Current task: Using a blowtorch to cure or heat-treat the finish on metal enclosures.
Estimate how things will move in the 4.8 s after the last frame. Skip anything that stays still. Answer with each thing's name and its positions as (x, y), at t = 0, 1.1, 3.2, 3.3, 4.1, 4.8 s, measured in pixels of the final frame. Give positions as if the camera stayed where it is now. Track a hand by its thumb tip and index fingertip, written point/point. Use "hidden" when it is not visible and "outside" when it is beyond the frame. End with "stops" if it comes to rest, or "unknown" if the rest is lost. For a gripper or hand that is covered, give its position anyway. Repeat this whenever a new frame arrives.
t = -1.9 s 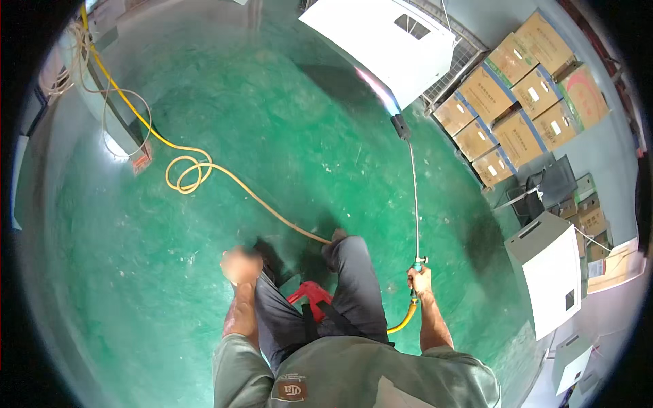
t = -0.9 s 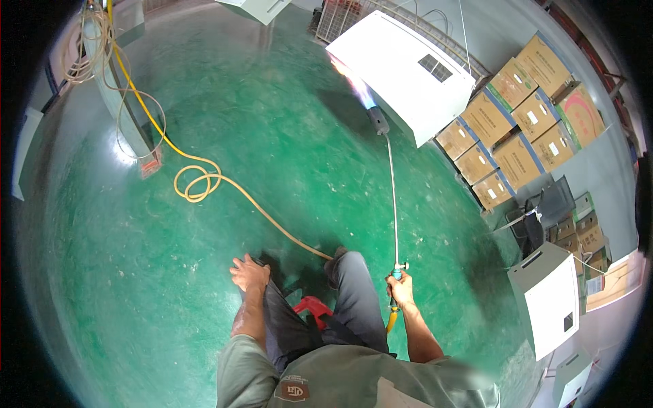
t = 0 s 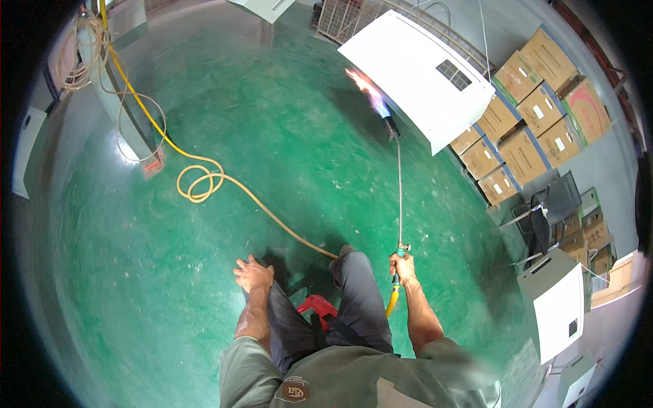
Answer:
long-wand gas blowtorch: (400, 194) (449, 179) (521, 257) (517, 259) (513, 300) (505, 354)
left hand: (270, 269)/(250, 259) (269, 269)/(249, 256) (270, 268)/(248, 251) (271, 268)/(248, 251) (268, 265)/(247, 247) (255, 251)/(246, 247)
right hand: (391, 256)/(393, 258) (469, 276)/(483, 271) (503, 351)/(516, 341) (501, 355)/(514, 344) (486, 379)/(494, 375) (467, 352)/(465, 354)

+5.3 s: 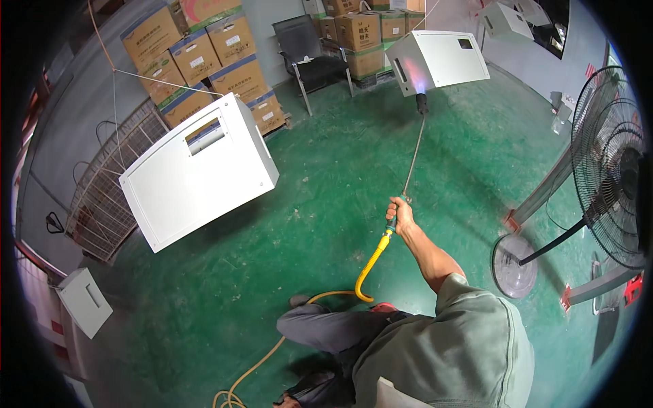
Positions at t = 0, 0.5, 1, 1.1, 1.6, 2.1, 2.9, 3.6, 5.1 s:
long-wand gas blowtorch: (414, 159) (407, 143) (407, 129) (406, 127) (419, 126) (431, 135) (351, 174) (320, 197) (284, 247)
right hand: (391, 197)/(396, 201) (390, 168)/(394, 173) (391, 147)/(393, 153) (392, 145)/(393, 151) (398, 151)/(400, 156) (408, 159)/(413, 163) (417, 242)/(416, 235) (414, 259)/(410, 245) (358, 282)/(353, 271)

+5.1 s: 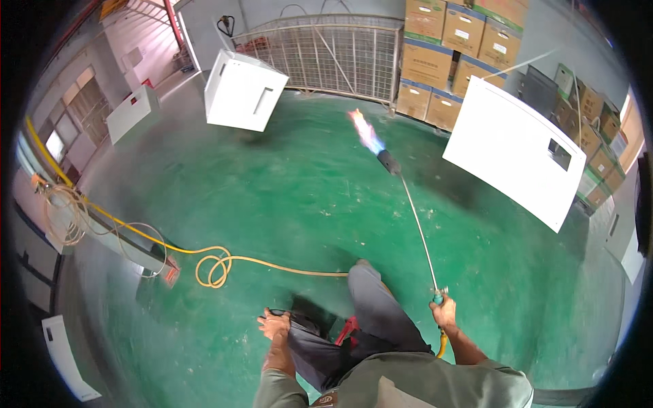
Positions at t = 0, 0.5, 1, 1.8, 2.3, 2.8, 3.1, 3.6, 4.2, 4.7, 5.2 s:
long-wand gas blowtorch: (419, 226) (343, 150) (333, 176) (358, 173) (372, 188) (363, 174) (366, 165) (395, 170) (400, 210) (367, 221) (318, 225)
right hand: (432, 304)/(437, 294) (378, 223)/(381, 218) (377, 238)/(382, 232) (389, 242)/(393, 238) (395, 249)/(397, 247) (381, 225)/(385, 224) (381, 217)/(384, 218) (413, 246)/(414, 245) (423, 281)/(425, 281) (401, 294)/(404, 292) (346, 272)/(353, 273)

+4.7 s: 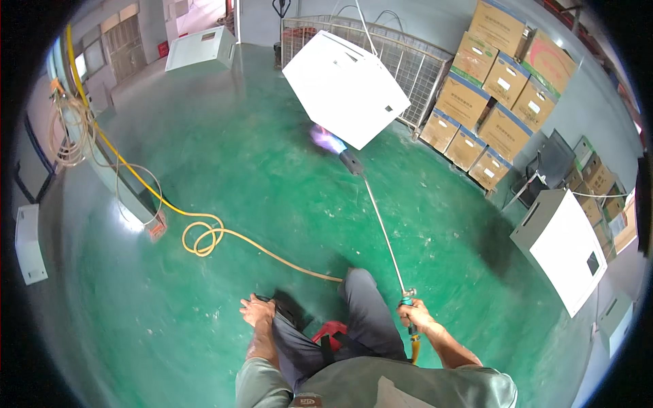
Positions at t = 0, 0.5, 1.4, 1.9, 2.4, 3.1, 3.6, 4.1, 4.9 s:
long-wand gas blowtorch: (385, 234) (344, 224) (327, 195) (356, 209) (385, 214) (420, 268) (437, 281) (431, 286) (504, 263)
right hand: (399, 311)/(402, 309) (359, 278)/(366, 281) (350, 233)/(344, 234) (372, 242)/(372, 244) (414, 288)/(421, 292) (432, 349)/(434, 347) (436, 361)/(440, 360) (429, 368)/(434, 368) (479, 361)/(482, 358)

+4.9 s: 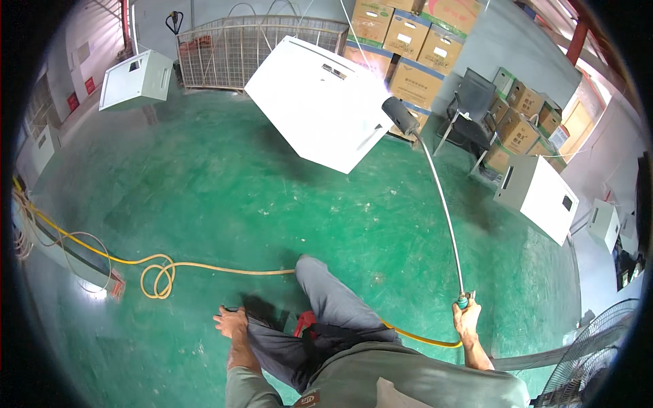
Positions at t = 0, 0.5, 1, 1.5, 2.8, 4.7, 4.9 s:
long-wand gas blowtorch: (445, 206) (420, 232) (357, 198) (461, 138) (507, 235) (518, 242) (516, 249)
left hand: (241, 310)/(220, 307) (246, 307)/(224, 302) (243, 308)/(221, 304) (246, 308)/(223, 304) (227, 302)/(220, 305) (233, 310)/(215, 305) (234, 308)/(213, 302)
right hand: (456, 304)/(458, 301) (463, 317)/(468, 316) (405, 304)/(405, 297) (534, 236)/(539, 217) (474, 247)/(473, 252) (475, 267)/(474, 273) (466, 294)/(470, 295)

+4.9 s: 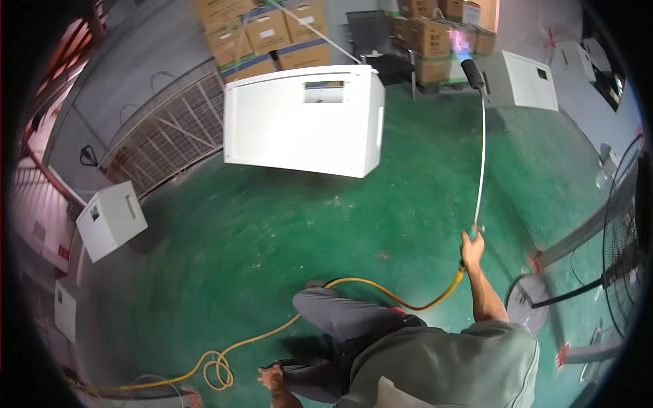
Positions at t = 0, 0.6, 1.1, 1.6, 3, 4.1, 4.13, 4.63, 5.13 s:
long-wand gas blowtorch: (484, 155) (382, 161) (371, 157) (373, 193) (244, 215) (240, 219) (239, 218) (240, 204) (225, 205)
left hand: (274, 366)/(256, 371) (277, 363)/(262, 366) (276, 363)/(263, 368) (276, 363)/(263, 367) (287, 368)/(261, 378) stops
right hand: (461, 232)/(467, 229) (444, 250)/(449, 235) (439, 234)/(448, 211) (453, 267)/(459, 254) (300, 252)/(306, 248) (290, 247)/(292, 241) (291, 247)/(294, 241) (282, 228)/(286, 227) (261, 225)/(266, 223)

